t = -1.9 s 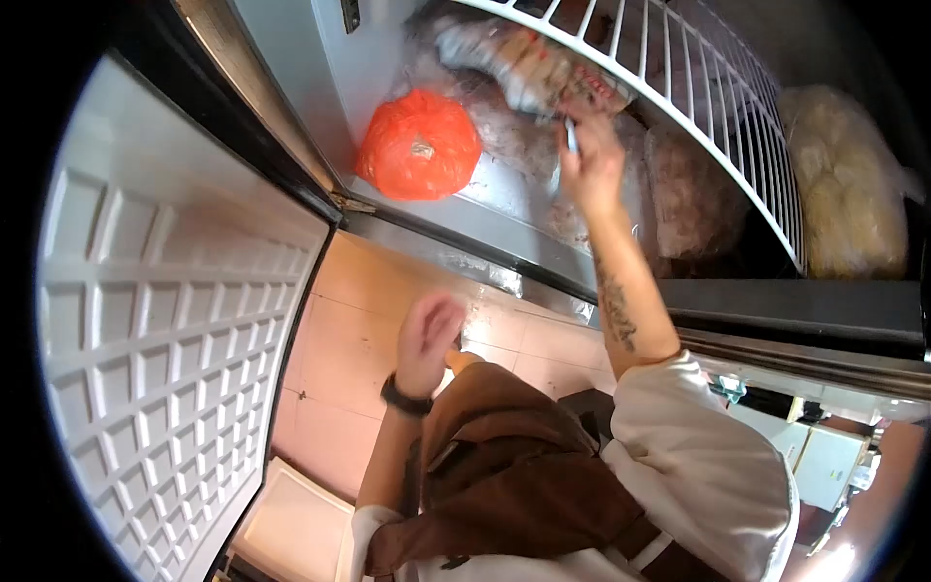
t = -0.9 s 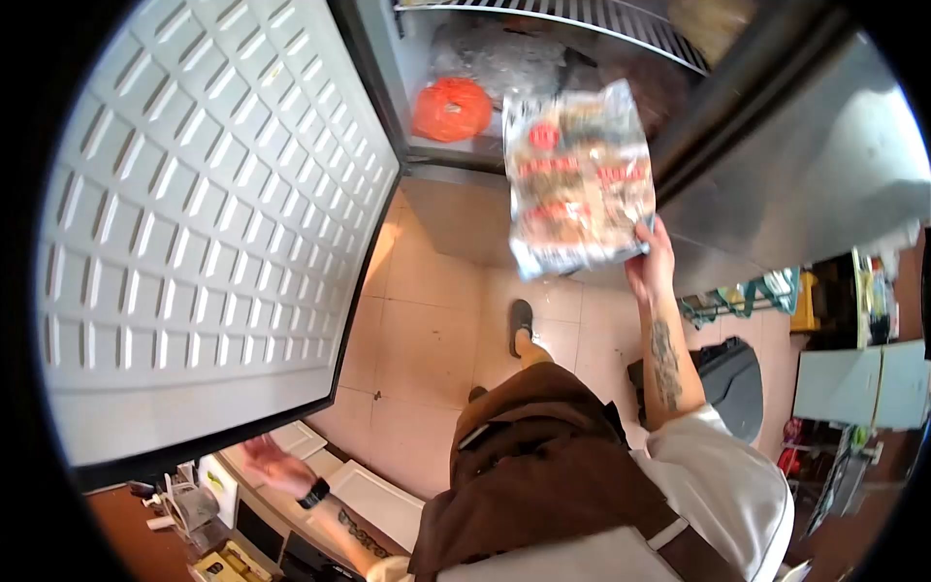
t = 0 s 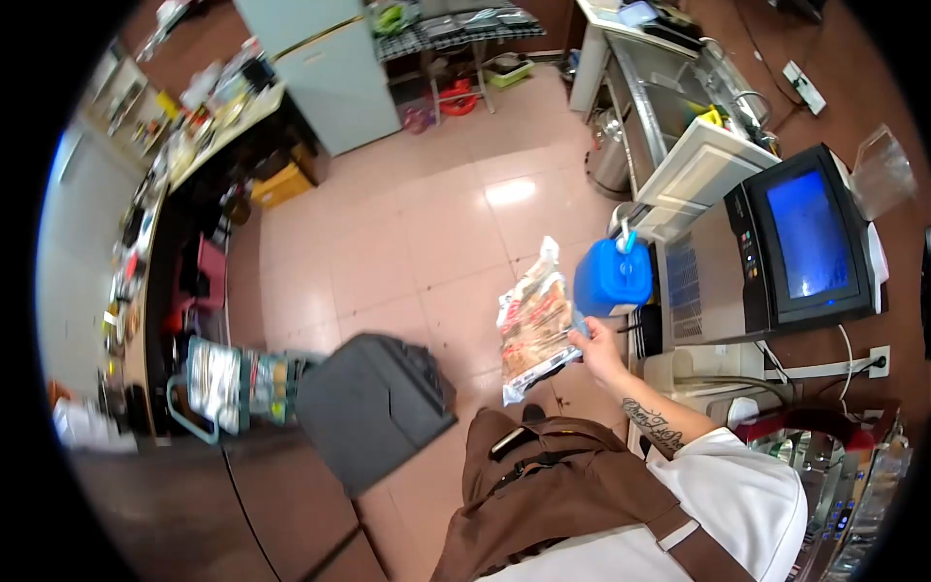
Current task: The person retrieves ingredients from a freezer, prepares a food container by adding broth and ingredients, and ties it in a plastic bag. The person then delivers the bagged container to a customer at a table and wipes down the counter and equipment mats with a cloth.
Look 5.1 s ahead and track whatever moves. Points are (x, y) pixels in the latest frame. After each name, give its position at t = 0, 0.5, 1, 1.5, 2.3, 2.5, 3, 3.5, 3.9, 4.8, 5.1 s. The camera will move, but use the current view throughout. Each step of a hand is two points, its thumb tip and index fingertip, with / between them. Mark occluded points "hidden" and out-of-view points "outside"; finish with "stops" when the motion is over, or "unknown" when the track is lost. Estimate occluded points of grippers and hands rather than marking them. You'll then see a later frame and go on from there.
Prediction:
printed bag of frozen food: (535, 323) (622, 86) (667, 83) (647, 61) hidden hidden hidden hidden hidden hidden hidden
left hand: (461, 486)/(465, 485) (410, 247)/(411, 252) (477, 127)/(477, 132) (484, 102)/(484, 110) (450, 107)/(450, 118) (470, 101)/(476, 115) (368, 148)/(376, 160) (230, 198)/(234, 203) (158, 229)/(159, 232) (142, 308)/(145, 310) (137, 307)/(139, 309)
right hand: (570, 331)/(568, 327) (642, 100)/(645, 101) (670, 85)/(675, 90) (641, 55)/(639, 59) (496, 24)/(490, 27) (469, 31)/(465, 40) (411, 79)/(414, 81) (237, 130)/(238, 134) (181, 180)/(181, 183) (150, 235)/(151, 240) (144, 208)/(145, 208)

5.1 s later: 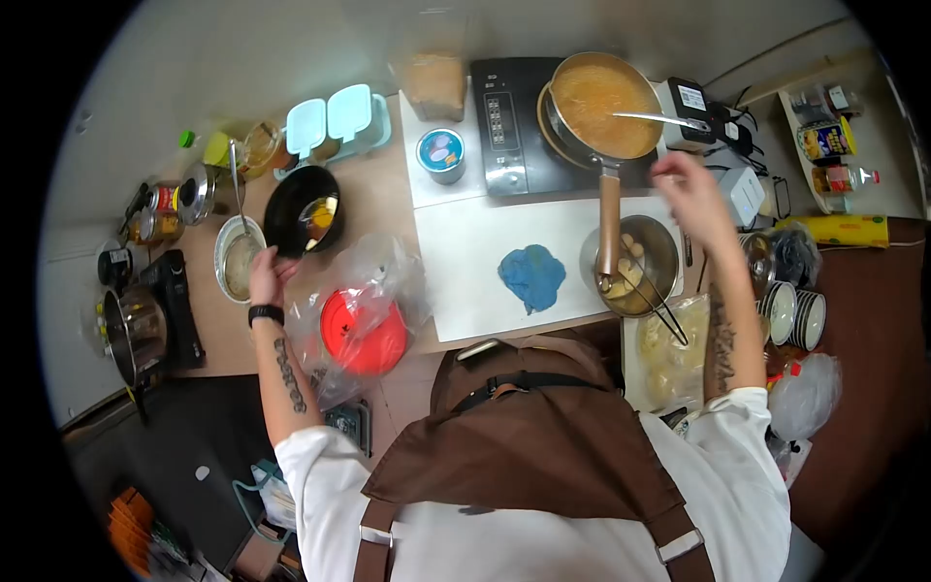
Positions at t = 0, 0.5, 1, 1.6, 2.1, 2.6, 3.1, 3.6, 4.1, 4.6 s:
black plastic bowl: (304, 211) (455, 188) (541, 176) stops
metal ladle: (649, 118) (648, 104) (678, 128) (662, 136) (628, 164) (656, 139) (655, 140) (642, 161) (656, 146) (659, 143)
left hand: (271, 248)/(276, 247) (378, 256)/(377, 250) (499, 212)/(498, 220) (508, 209)/(505, 221) (510, 209)/(507, 219) (508, 208)/(505, 218) (508, 210)/(506, 219) (510, 212)/(505, 224) (512, 209)/(509, 220) (512, 208)/(509, 218)
right hand: (658, 184)/(659, 170) (695, 100)/(679, 100) (718, 143)/(703, 136) (731, 148)/(712, 147) (707, 173)/(684, 170) (707, 196)/(701, 187) (720, 155)/(704, 152) (724, 178)/(707, 172) (712, 206)/(706, 198) (720, 160)/(705, 156)

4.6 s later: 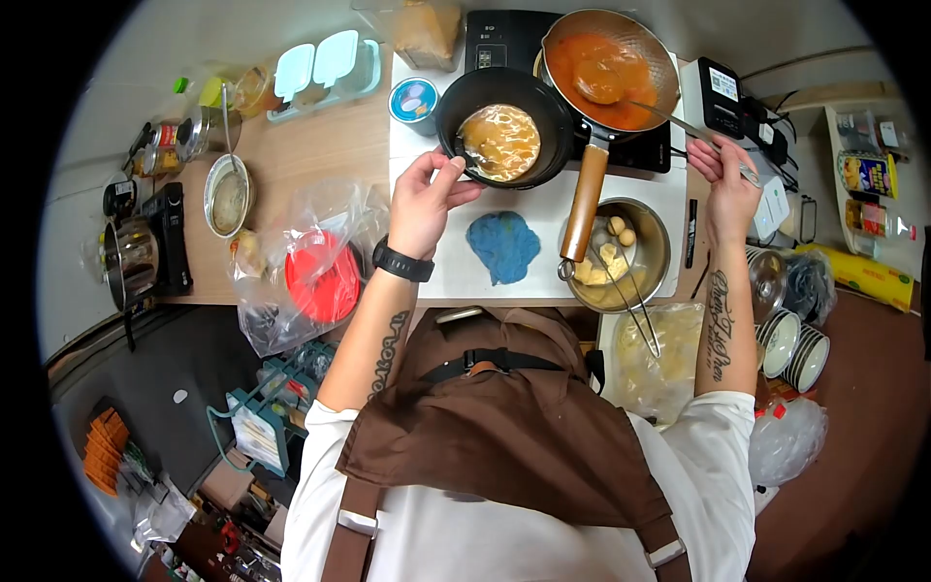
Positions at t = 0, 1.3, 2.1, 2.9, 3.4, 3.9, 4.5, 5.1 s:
black plastic bowl: (503, 128) (504, 127) (512, 130) (506, 128) (507, 128) (505, 128) (497, 139) (491, 143)
metal ladle: (662, 113) (670, 117) (618, 135) (662, 117) (618, 140) (672, 123) (616, 129) (669, 124)
right hand: (728, 144)/(712, 137) (724, 143)/(710, 136) (684, 201)/(674, 190) (738, 155)/(722, 146) (677, 200)/(666, 191) (724, 151)/(712, 142) (699, 185)/(683, 169) (716, 160)/(706, 150)

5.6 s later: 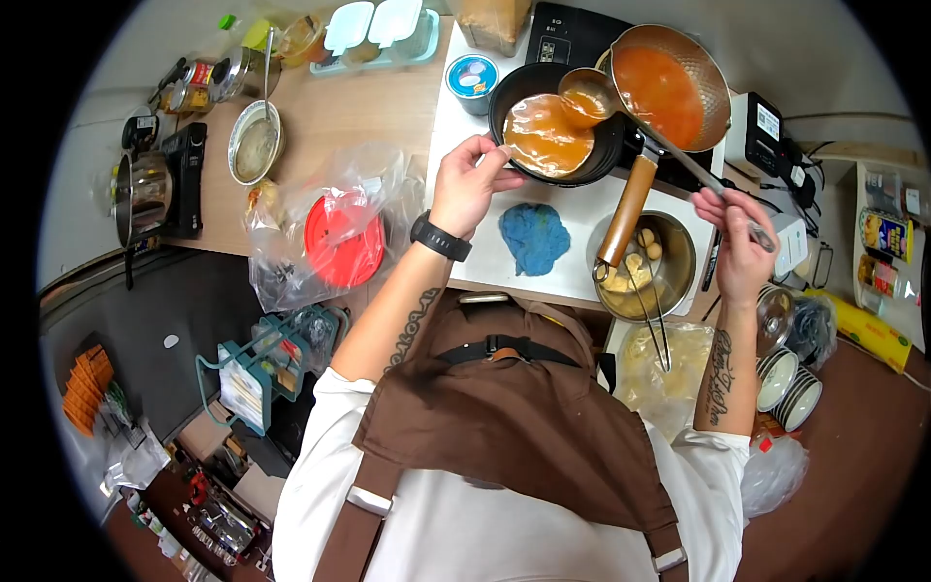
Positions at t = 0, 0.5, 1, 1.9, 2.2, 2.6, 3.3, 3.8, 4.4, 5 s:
black plastic bowl: (556, 125) (519, 153) (470, 199) (464, 223) (469, 233) (468, 226) (469, 222) (473, 220) (472, 216) (479, 225)
metal ladle: (658, 140) (704, 124) (688, 131) stops
metal tongs: (653, 319) (653, 319) (638, 288) (501, 251) (502, 271) (503, 238) (489, 223) (503, 232) (485, 230) (503, 265)
left hand: (506, 147)/(500, 155) (466, 191)/(462, 197) (427, 232)/(423, 237) (425, 245)/(419, 252) (430, 253)/(424, 260) (429, 247)/(424, 255) (428, 243)/(422, 253) (434, 244)/(427, 251) (432, 237)/(426, 243) (437, 241)/(431, 249)
right hand: (734, 207)/(722, 190) (754, 186)/(746, 168) (638, 309)/(655, 296) (510, 277)/(520, 277) (505, 281)/(514, 281) (513, 266)/(520, 267) (506, 253)/(516, 255) (517, 259)/(524, 264) (495, 257)/(500, 256) (518, 279)/(523, 281)

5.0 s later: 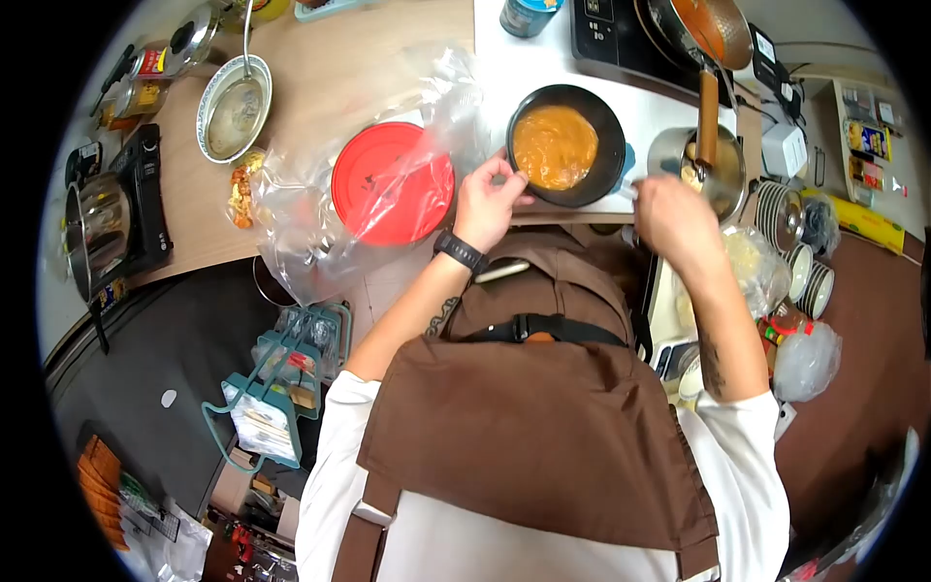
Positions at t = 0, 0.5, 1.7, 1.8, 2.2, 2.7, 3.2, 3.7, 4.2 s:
black plastic bowl: (566, 145) (570, 143) (561, 133) (569, 139) (582, 120) (589, 159) stops
metal tongs: (604, 186) (598, 187) (583, 141) (605, 175) (604, 135) (691, 87) (776, 189) (764, 204) (717, 195)
steel pot: (700, 173) (700, 173) (700, 173) (700, 173) (700, 173) (700, 173) (700, 173) (693, 168) (632, 137)
left hand: (520, 172)/(514, 182) (524, 169)/(517, 181) (518, 162)/(509, 174) (526, 162)/(519, 171) (534, 143)/(531, 153) (656, 208)/(644, 200) (708, 146)/(699, 152) (702, 166)/(688, 171) (619, 189)/(600, 203)
right hand: (644, 193)/(644, 196) (642, 202)/(641, 206) (629, 163)/(630, 168) (646, 189)/(647, 194) (647, 155)/(649, 166) (709, 138)/(711, 131) (804, 227)/(803, 216) (801, 224)/(797, 211) (796, 210)/(782, 193)

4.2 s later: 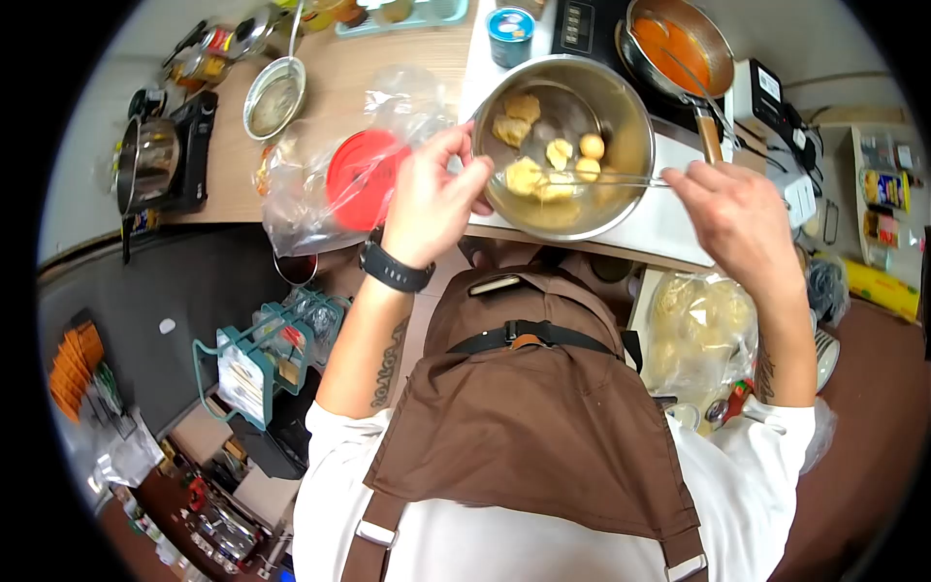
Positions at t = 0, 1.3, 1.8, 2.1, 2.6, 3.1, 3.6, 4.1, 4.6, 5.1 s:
metal tongs: (596, 179) (461, 102) (585, 177) (560, 161) (510, 130) (580, 179) (683, 256) (694, 245) (702, 282) (702, 282)
steel pot: (561, 147) (462, 99) (449, 95) (456, 92) (463, 101) (419, 88) (646, 212) (690, 229) (661, 233) (661, 233)
clear tray of noodles and meat: (275, 163) (275, 163) (275, 163) (275, 163) (275, 163) (275, 163) (275, 163) (275, 163) (275, 163) (293, 196)
bunch of round fish balls: (589, 157) (589, 157) (589, 157) (589, 157) (459, 129) (527, 165) (550, 164) (550, 164) hidden hidden
tan pieces of fried tofu: (515, 119) (399, 113) (532, 175) (493, 189) hidden hidden hidden hidden hidden hidden
left hand: (484, 164)/(470, 175) (395, 143)/(387, 163) (393, 137)/(388, 154) (398, 134)/(390, 150) (402, 143)/(392, 159) (363, 132)/(359, 144) (594, 209)/(582, 214) (649, 248)/(639, 243) (239, 224)/(238, 221) (268, 209)/(269, 208)
right hand: (701, 198)/(681, 179) (523, 103)/(519, 98) (634, 197)/(632, 187) (620, 122)/(618, 116) (575, 128)/(576, 129) (622, 196)/(620, 184) (743, 317)/(745, 281) (715, 280)/(732, 254) (532, 331)/(538, 334) (277, 225)/(282, 217)

